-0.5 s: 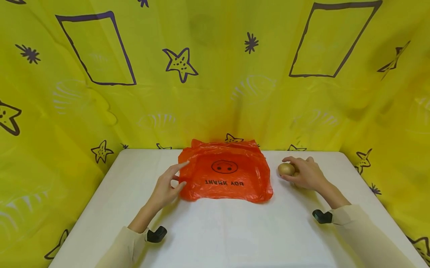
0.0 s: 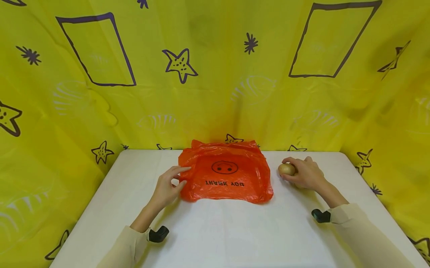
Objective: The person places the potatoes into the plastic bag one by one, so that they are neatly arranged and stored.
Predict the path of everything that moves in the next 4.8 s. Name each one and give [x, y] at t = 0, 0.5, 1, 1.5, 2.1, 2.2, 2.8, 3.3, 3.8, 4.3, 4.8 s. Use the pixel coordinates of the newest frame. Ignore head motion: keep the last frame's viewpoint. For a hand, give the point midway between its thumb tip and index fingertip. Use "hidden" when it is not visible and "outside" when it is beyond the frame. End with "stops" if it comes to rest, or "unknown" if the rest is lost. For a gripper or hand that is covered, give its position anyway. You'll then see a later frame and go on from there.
yellow potato: [286, 170] [286, 170] [286, 171] [286, 169] [288, 167] [289, 166] [293, 166] [295, 168] [296, 169] [290, 169] [280, 170]
right hand: [286, 171] [286, 172] [285, 172] [285, 171] [288, 169] [289, 168] [293, 168] [296, 170] [297, 171] [292, 172] [281, 173]

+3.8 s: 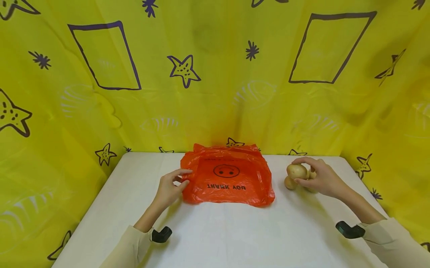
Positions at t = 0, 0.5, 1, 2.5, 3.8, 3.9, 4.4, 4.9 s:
yellow potato: [297, 172] [291, 172] [281, 172] [233, 180] [211, 176] [209, 176] [205, 175] [203, 175]
right hand: [298, 174] [292, 175] [282, 176] [233, 183] [210, 178] [209, 178] [204, 177] [202, 175]

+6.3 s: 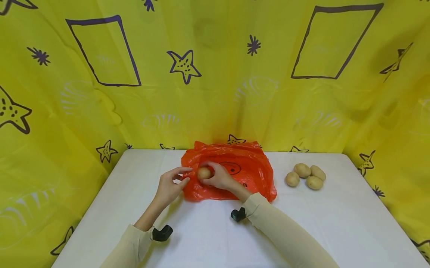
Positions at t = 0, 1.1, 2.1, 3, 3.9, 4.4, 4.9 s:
right hand: [202, 174] [208, 177] [217, 182] [228, 182] [258, 176] [282, 171] [302, 164]

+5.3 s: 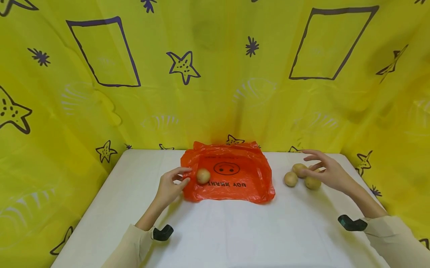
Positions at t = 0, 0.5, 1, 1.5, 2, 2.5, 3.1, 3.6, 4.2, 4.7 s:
right hand: [306, 162] [307, 161] [306, 164] [303, 168] [301, 171] [301, 171] [301, 171] [303, 169] [305, 168] [307, 167]

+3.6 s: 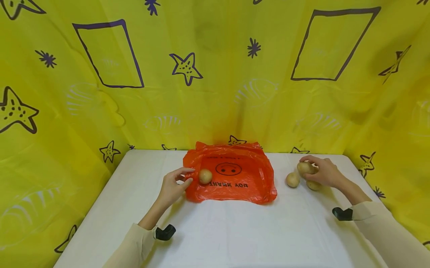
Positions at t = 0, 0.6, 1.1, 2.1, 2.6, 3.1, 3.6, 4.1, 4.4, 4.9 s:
yellow potato: [305, 167] [307, 166] [308, 166] [307, 170] [301, 172] [290, 174] [272, 177] [255, 179] [246, 180] [235, 179]
right hand: [306, 169] [307, 168] [309, 168] [307, 171] [302, 175] [292, 177] [273, 179] [256, 182] [247, 183] [235, 182]

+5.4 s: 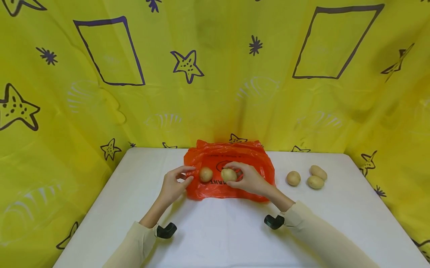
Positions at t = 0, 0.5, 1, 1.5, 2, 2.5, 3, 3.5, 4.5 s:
yellow potato: [229, 176] [224, 174] [221, 172] stops
right hand: [228, 177] [224, 174] [221, 173] [219, 171] [218, 170] [218, 171] [220, 172] [222, 172] [221, 177]

